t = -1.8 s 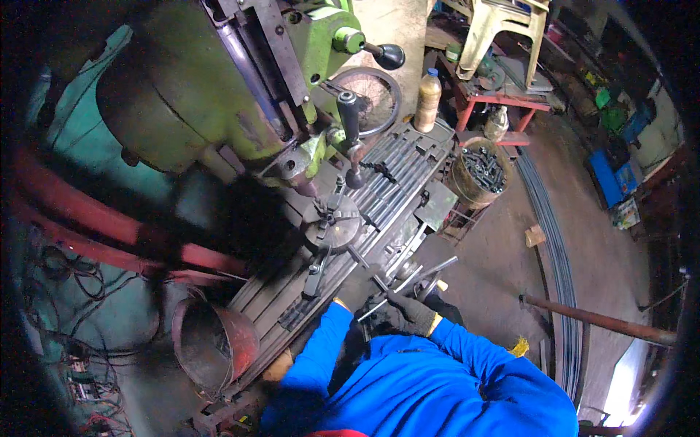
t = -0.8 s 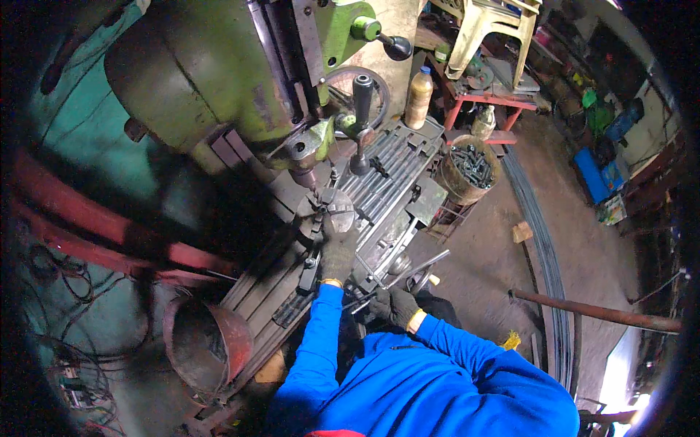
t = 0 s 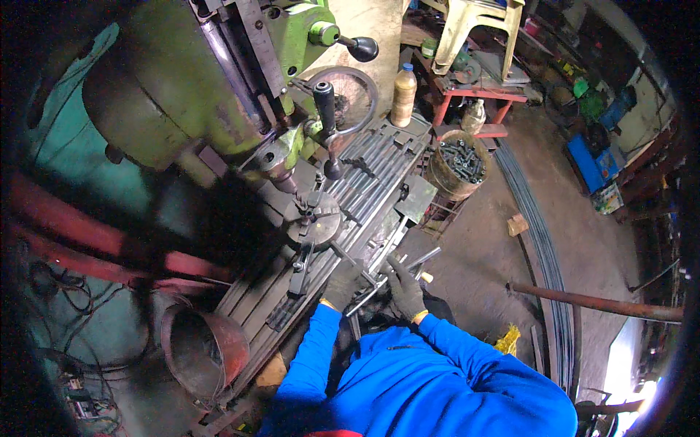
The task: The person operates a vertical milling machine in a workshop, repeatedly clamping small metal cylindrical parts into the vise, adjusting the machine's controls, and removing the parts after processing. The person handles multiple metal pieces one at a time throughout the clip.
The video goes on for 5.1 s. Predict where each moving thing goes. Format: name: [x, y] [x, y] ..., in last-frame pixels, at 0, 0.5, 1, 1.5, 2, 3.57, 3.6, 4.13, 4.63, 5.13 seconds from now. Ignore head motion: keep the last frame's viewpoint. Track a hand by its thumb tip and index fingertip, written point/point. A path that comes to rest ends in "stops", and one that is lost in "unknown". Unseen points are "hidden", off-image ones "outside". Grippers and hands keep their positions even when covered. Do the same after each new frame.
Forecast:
T-handle chuck key: [364, 274] [350, 266] [362, 252] [379, 241] [399, 262] [400, 252] [399, 252] [370, 250] [372, 263] [389, 247]
long steel pipe: [387, 248] [387, 248] [387, 248] [382, 252] [397, 248] [415, 248] stops
long feed lever with black knob: hidden hidden hidden hidden hidden outside outside [322, 73] [295, 81] outside
left hand: [366, 273]/[362, 268] [365, 280]/[363, 266] [380, 290]/[379, 276] [371, 289]/[369, 283] [371, 275]/[368, 279] [371, 275]/[367, 275] [371, 276]/[366, 277] [372, 275]/[366, 279] [365, 285]/[359, 283] [366, 284]/[360, 278]
right hand: [391, 273]/[392, 262] [381, 296]/[372, 283] [390, 287]/[383, 287] [392, 255]/[382, 248] [424, 237]/[410, 232] unknown

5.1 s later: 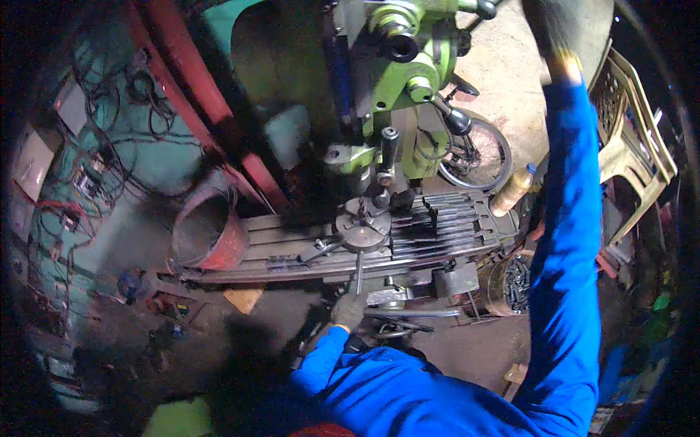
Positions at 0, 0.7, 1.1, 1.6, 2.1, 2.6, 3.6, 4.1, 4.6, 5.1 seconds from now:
T-handle chuck key: [359, 282] [341, 269] [341, 269] [341, 269] hidden hidden [294, 288] [310, 284] [297, 280] [319, 288]
long steel pipe: [411, 314] [354, 320] [308, 303] [306, 300] hidden hidden [386, 298] stops
long feed lever with black knob: [509, 5] hidden hidden outside hidden hidden hidden hidden hidden hidden
left hand: [356, 307]/[357, 300] [359, 308]/[359, 301] [331, 313]/[333, 307] [346, 301]/[349, 295] [414, 315]/[420, 310] [406, 309]/[411, 304] [368, 285]/[357, 281] [370, 291]/[367, 291] [361, 293]/[372, 289] [353, 262]/[368, 268]
right hand: outside [378, 324]/[389, 288] [302, 316]/[304, 303] [296, 304]/[284, 284] [348, 313]/[362, 287] [361, 269]/[378, 247] [400, 297]/[406, 299] [398, 308]/[398, 306] [349, 325]/[361, 316] [354, 324]/[362, 322]

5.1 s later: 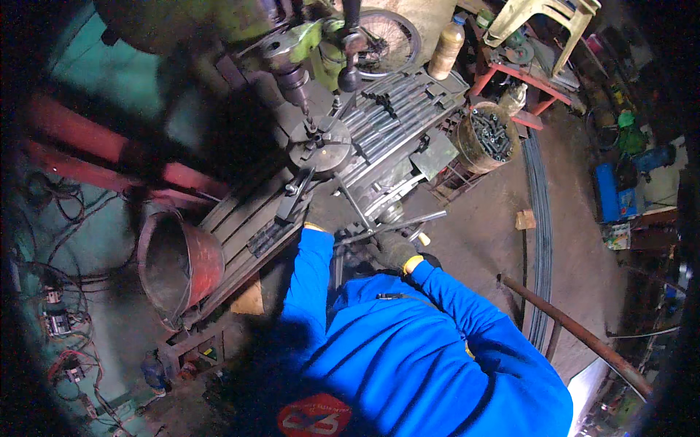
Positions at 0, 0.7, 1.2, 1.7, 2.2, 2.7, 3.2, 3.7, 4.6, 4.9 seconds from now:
T-handle chuck key: [360, 214] [481, 167] [438, 185] [397, 190] [394, 203] [386, 218] [400, 199] [395, 185] [357, 206] [373, 188]
left hand: [336, 183]/[354, 182] [350, 201]/[354, 194] [352, 213]/[349, 202] [347, 202]/[347, 201] [350, 203]/[352, 206] [353, 207]/[350, 210] [352, 208]/[346, 211] [350, 210]/[346, 213] [353, 210]/[350, 206] [362, 211]/[364, 207]
right hand: [370, 247]/[375, 240] [382, 234]/[380, 219] [484, 150]/[465, 137] [390, 151]/[389, 139] [326, 156]/[329, 147] [323, 154]/[324, 139] [326, 151]/[325, 135] [317, 155]/[312, 150] [397, 218]/[398, 204] [400, 228]/[404, 204]

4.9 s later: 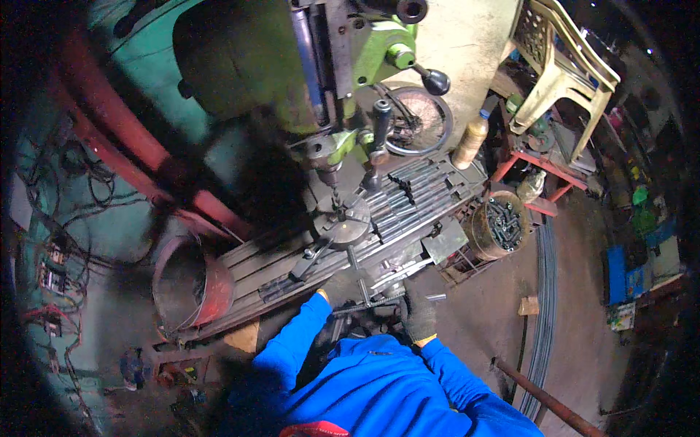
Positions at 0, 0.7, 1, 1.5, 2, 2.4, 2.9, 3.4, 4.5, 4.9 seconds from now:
T-handle chuck key: [362, 286] [371, 282] [372, 280] [398, 255] [407, 284] [400, 265] [388, 275] [381, 285] [349, 278] [384, 289]
long steel pipe: [400, 274] [400, 274] [400, 274] [400, 274] [400, 274] [400, 274] [395, 278] [426, 272] [407, 291] [415, 285]
left hand: [367, 284]/[370, 280] [368, 285]/[371, 280] [363, 287]/[367, 277] [364, 310]/[367, 298] [360, 308]/[371, 302] [365, 304]/[360, 292] [359, 300]/[357, 289] [365, 297]/[366, 286] [375, 302]/[371, 293] [367, 301]/[365, 298]
right hand: [399, 304]/[406, 283] [382, 307]/[385, 293] [356, 320]/[350, 320] [412, 286]/[377, 298] [376, 307]/[373, 300] [383, 302]/[381, 293] [411, 269]/[408, 266] [465, 270]/[455, 259] [446, 283]/[426, 276] [478, 147]/[469, 108]

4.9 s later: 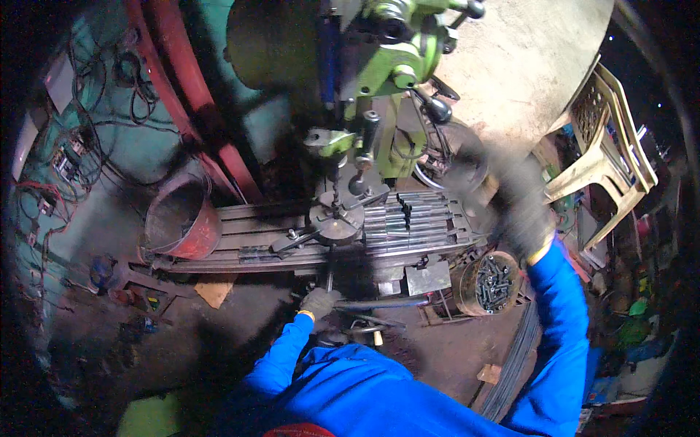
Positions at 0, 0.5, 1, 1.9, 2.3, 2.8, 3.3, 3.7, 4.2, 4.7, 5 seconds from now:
T-handle chuck key: [329, 277] [364, 272] [341, 270] [337, 275] [313, 269] [284, 235] [284, 235] [323, 265] [333, 282] [334, 279] [328, 279]
long steel pipe: [382, 304] [386, 300] [384, 304] [380, 305] [375, 302] [279, 266] [261, 208] [390, 291] [360, 284] stops
long feed lever with black knob: [464, 16] [528, 45] [441, 75] [494, 45] outside stops
left hand: [335, 300]/[335, 297] [325, 301]/[321, 302] [339, 296]/[329, 299] [336, 292]/[329, 296] [331, 295]/[333, 286] [341, 297]/[347, 289] [333, 301]/[340, 295] [327, 287]/[337, 287] [333, 284]/[335, 281] [335, 280]/[347, 271] [340, 285]/[348, 280]
right hand: [467, 185]/[472, 146] [492, 83]/[500, 83] [426, 92]/[431, 90] [515, 38]/[522, 19] [477, 62]/[485, 45] [305, 296]/[306, 270] [281, 254]/[283, 245] [431, 295]/[436, 298] [378, 297]/[383, 300] [315, 314]/[318, 293] [326, 317]/[337, 305]

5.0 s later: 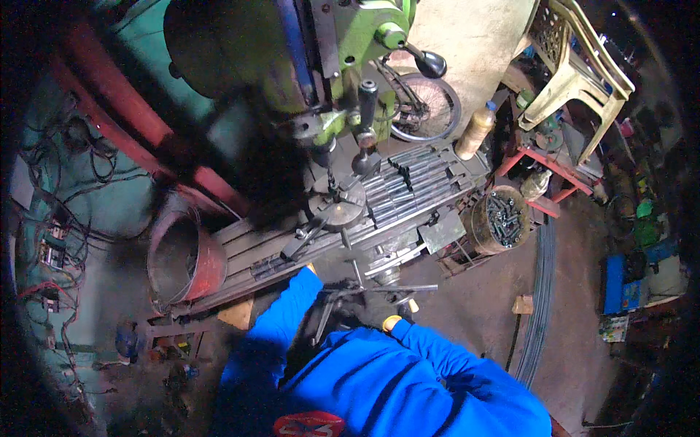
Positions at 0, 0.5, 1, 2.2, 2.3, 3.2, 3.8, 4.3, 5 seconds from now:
T-handle chuck key: [357, 271] [337, 263] [337, 272] [343, 249] stops
small hollow metal cylinder: [336, 194] [336, 194] [336, 194] [336, 200] [336, 202] [324, 252] [360, 273] [366, 275] [360, 268]
metal vernier caliper: [323, 323] [323, 323] hidden [321, 317] [319, 318] [296, 267] [330, 293] [341, 297] [324, 311]
left hand: [361, 268]/[367, 261] [361, 257]/[369, 255] [356, 257]/[357, 253] [313, 327]/[318, 324] [312, 326]/[317, 323] [320, 283]/[323, 260] [337, 305]/[338, 293] [383, 293]/[366, 266] [361, 284]/[365, 277]
right hand: [357, 304]/[363, 288] [356, 310]/[355, 291] [357, 222]/[357, 207] [343, 206]/[345, 194] [342, 206]/[346, 194] [325, 272]/[338, 248] [344, 299]/[358, 264] [368, 295]/[368, 289] [362, 309]/[358, 287]

